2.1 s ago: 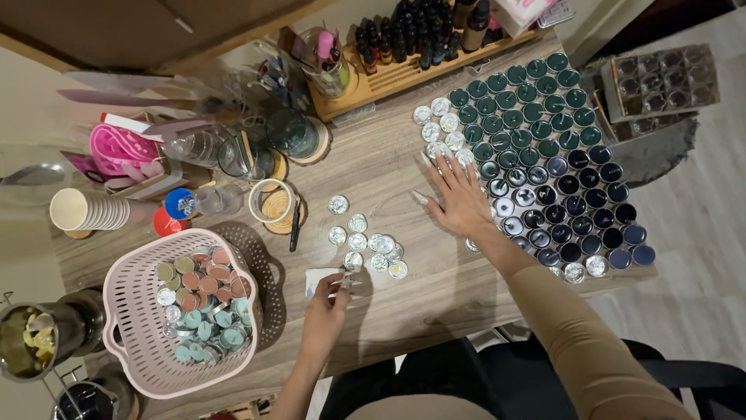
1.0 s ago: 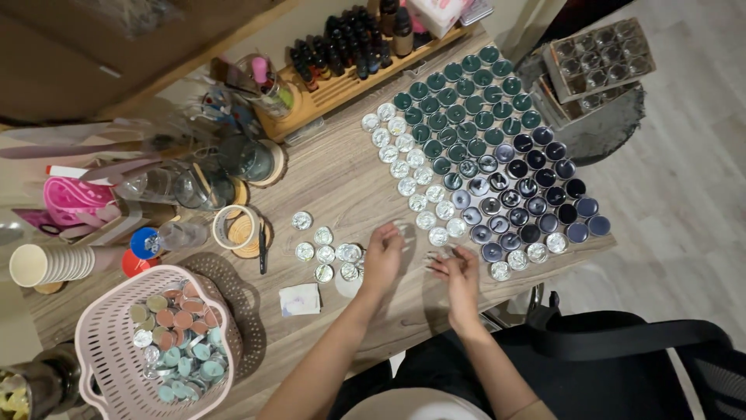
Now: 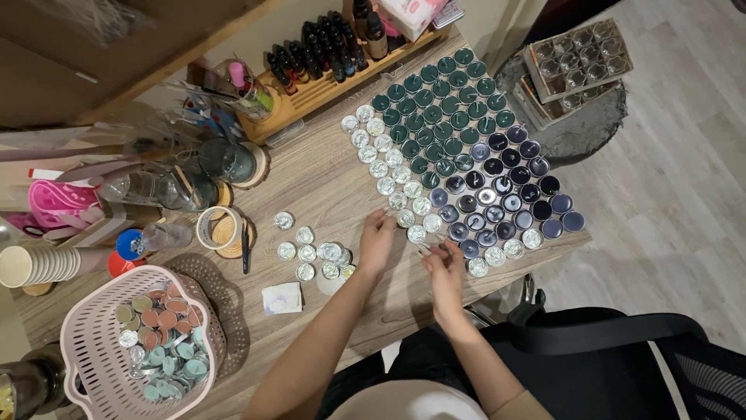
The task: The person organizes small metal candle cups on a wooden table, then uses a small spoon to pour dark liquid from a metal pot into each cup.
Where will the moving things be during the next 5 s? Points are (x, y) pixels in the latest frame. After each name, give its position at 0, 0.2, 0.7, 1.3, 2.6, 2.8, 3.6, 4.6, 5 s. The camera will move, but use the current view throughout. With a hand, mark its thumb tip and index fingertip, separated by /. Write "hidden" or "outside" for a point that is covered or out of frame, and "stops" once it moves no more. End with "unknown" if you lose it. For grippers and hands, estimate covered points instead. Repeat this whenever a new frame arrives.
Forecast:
small silver candle cup: (333, 252) (333, 252) (333, 252) (333, 252) (347, 247) (374, 255) (434, 258) (427, 279) (427, 279)
small silver candle cup: (343, 257) (343, 257) (343, 257) (343, 257) (319, 267) (351, 255) (416, 252) (394, 264) (406, 267)
left hand: (390, 218)/(382, 209) (390, 217)/(381, 209) (393, 215)/(382, 210) (379, 231)/(371, 225) (317, 282)/(306, 261) (339, 268)/(334, 252) (401, 265)/(385, 255) (384, 258)/(384, 255) (392, 262)/(393, 260)
right hand: (433, 254)/(445, 241) (434, 257)/(445, 244) (431, 257)/(440, 246) (430, 257)/(437, 246) (351, 256)/(359, 238) (380, 261)/(389, 247) (444, 268)/(452, 262) (421, 273)/(420, 267) (428, 280)/(427, 274)

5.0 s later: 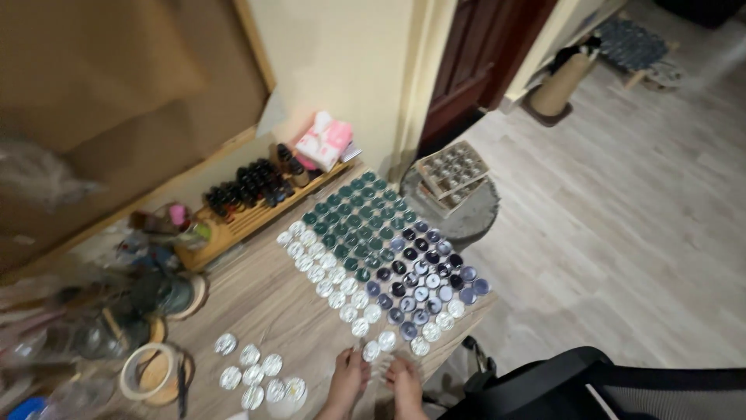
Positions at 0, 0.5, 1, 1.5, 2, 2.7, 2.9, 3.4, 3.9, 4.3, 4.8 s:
small silver candle cup: (387, 341) (387, 341) (381, 324) stops
small silver candle cup: (371, 350) (374, 340) (374, 339) (366, 335) stops
small silver candle cup: (295, 388) (295, 388) (295, 388) (295, 388) (295, 388) (327, 360) (346, 359) (352, 368) (389, 343) (395, 333) (392, 329)
small silver candle cup: (275, 391) (275, 391) (275, 391) (275, 391) (275, 391) (290, 383) (293, 381) stops
left hand: (356, 350)/(357, 349) (362, 339)/(366, 342) (358, 338)/(362, 348) (352, 342)/(356, 346) (269, 412)/(259, 411) (271, 402)/(269, 391) (288, 393)/(286, 386) (347, 378)/(339, 365) (380, 365)/(375, 347) (387, 362)/(381, 340) (322, 390)/(310, 383)
right hand: (395, 356)/(392, 352) (403, 348)/(396, 344) (395, 346)/(401, 336) (397, 349)/(401, 339) (304, 407)/(300, 365) (332, 353)/(327, 358) (353, 359)/(355, 358) (388, 359)/(386, 368) (412, 352)/(401, 361) (418, 346)/(406, 349) (389, 362)/(391, 355)

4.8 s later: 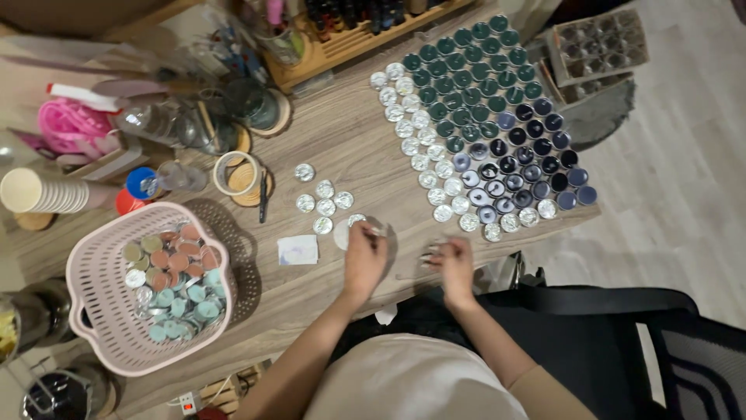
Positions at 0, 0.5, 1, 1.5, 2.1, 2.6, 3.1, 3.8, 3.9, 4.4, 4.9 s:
small silver candle cup: (357, 222) (362, 204) (360, 198) (376, 207) (435, 241) (426, 245) (449, 232) (447, 225) stops
small silver candle cup: (323, 225) (329, 225) (336, 224) (333, 228) (355, 243) (364, 237) (409, 245) (419, 242) (422, 241) (438, 245) (470, 238)
left hand: (380, 239)/(370, 229) (331, 213)/(307, 203) (329, 217)/(315, 211) (339, 234)/(319, 216) (356, 239)/(349, 234) (360, 234)/(351, 227) (404, 238)/(396, 230) (408, 236)/(400, 231) (411, 233)/(407, 229) (419, 216)/(416, 218) (422, 217)/(423, 219)
right hand: (444, 244)/(446, 238) (357, 219)/(369, 198) (366, 218)/(378, 194) (377, 212)/(378, 197) (436, 258)/(436, 241) (419, 262)/(427, 239) (447, 247)/(453, 226) (445, 252)/(455, 234) (449, 254)/(457, 238) (450, 253)/(463, 246) (475, 250)/(481, 246)

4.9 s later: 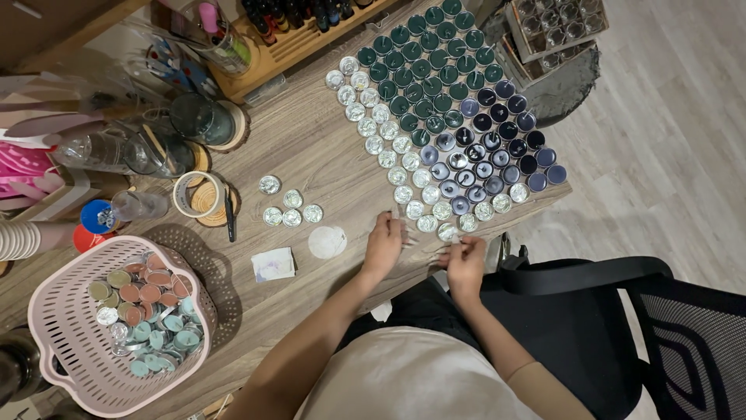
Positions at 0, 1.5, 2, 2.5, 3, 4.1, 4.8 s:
small silver candle cup: (312, 213) (409, 253) (430, 246) (413, 235) (421, 241) stops
small silver candle cup: (291, 217) (311, 231) (345, 234) stops
small silver candle cup: (293, 198) (293, 198) (293, 198) (293, 198) (282, 202) (316, 168) (307, 114)
small silver candle cup: (273, 216) (273, 216) (273, 216) (273, 216) (262, 218) (282, 217) (295, 205)
left hand: (396, 218)/(398, 218) (328, 267)/(315, 236) (358, 275)/(350, 239) (331, 254)/(312, 227) (277, 248)/(253, 224) (312, 230)/(288, 210) (312, 231)/(301, 201)
right hand: (454, 244)/(460, 239) (402, 292)/(407, 259) (420, 282)/(431, 251) (393, 268)/(397, 233) (291, 231)/(275, 200) (339, 204)/(338, 170) (314, 147)/(312, 116)

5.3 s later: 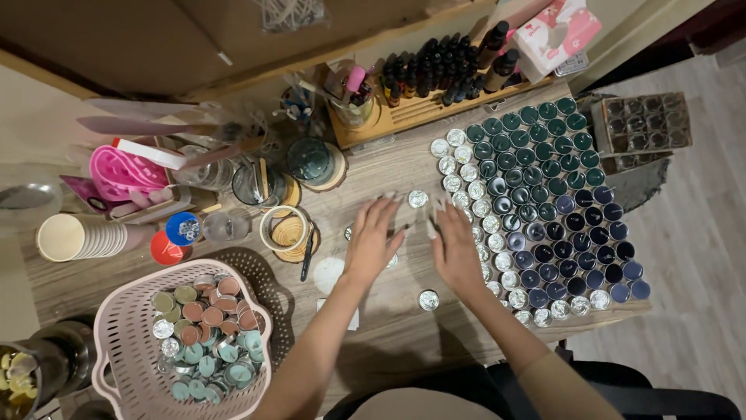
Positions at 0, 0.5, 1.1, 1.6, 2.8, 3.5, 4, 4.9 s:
small silver candle cup: (429, 300) (429, 300) (429, 300) (429, 300) (430, 278) (427, 174) stops
small silver candle cup: (417, 199) (412, 205) (411, 244) (414, 252) (427, 157) (428, 155) (424, 150) (420, 152)
left hand: (403, 234)/(395, 201) (412, 217)/(412, 189) (418, 261)/(403, 219) (419, 265)/(409, 232) (422, 173)/(427, 135) (414, 149)/(408, 140) (413, 146)/(404, 144) (420, 154)/(409, 150)
right hand: (435, 237)/(435, 212) (449, 245)/(448, 234) (418, 243)/(417, 235) (424, 256)/(424, 221) (427, 317)/(436, 281) (415, 209)/(427, 179) (417, 196)/(434, 166) (439, 256)/(453, 222)

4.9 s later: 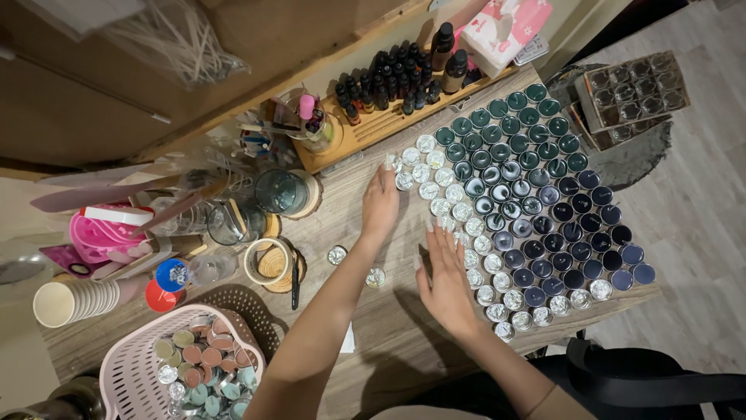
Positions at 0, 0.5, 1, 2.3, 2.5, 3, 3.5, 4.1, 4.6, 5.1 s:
small silver candle cup: (374, 278) (377, 276) (408, 213) (418, 197) stops
small silver candle cup: (337, 254) (337, 254) (337, 254) (341, 261) (340, 261) (362, 274) (409, 264) (430, 251) (429, 221) (432, 212)
left hand: (388, 168)/(381, 163) (355, 224)/(342, 200) (358, 293)/(335, 271) (346, 280)/(318, 253) (340, 273)/(324, 254) (349, 277)/(348, 279) (375, 255)/(382, 254) (383, 180)/(373, 163) (391, 177)/(378, 157) (389, 175)/(377, 158)
right hand: (422, 268)/(432, 231) (386, 313)/(379, 277) (396, 254)/(401, 218) (414, 269)/(412, 244) (394, 277)/(389, 256) (405, 291)/(402, 273) (421, 296)/(418, 285) (436, 261)/(432, 250) (443, 256)/(438, 243) (441, 242)/(441, 231)

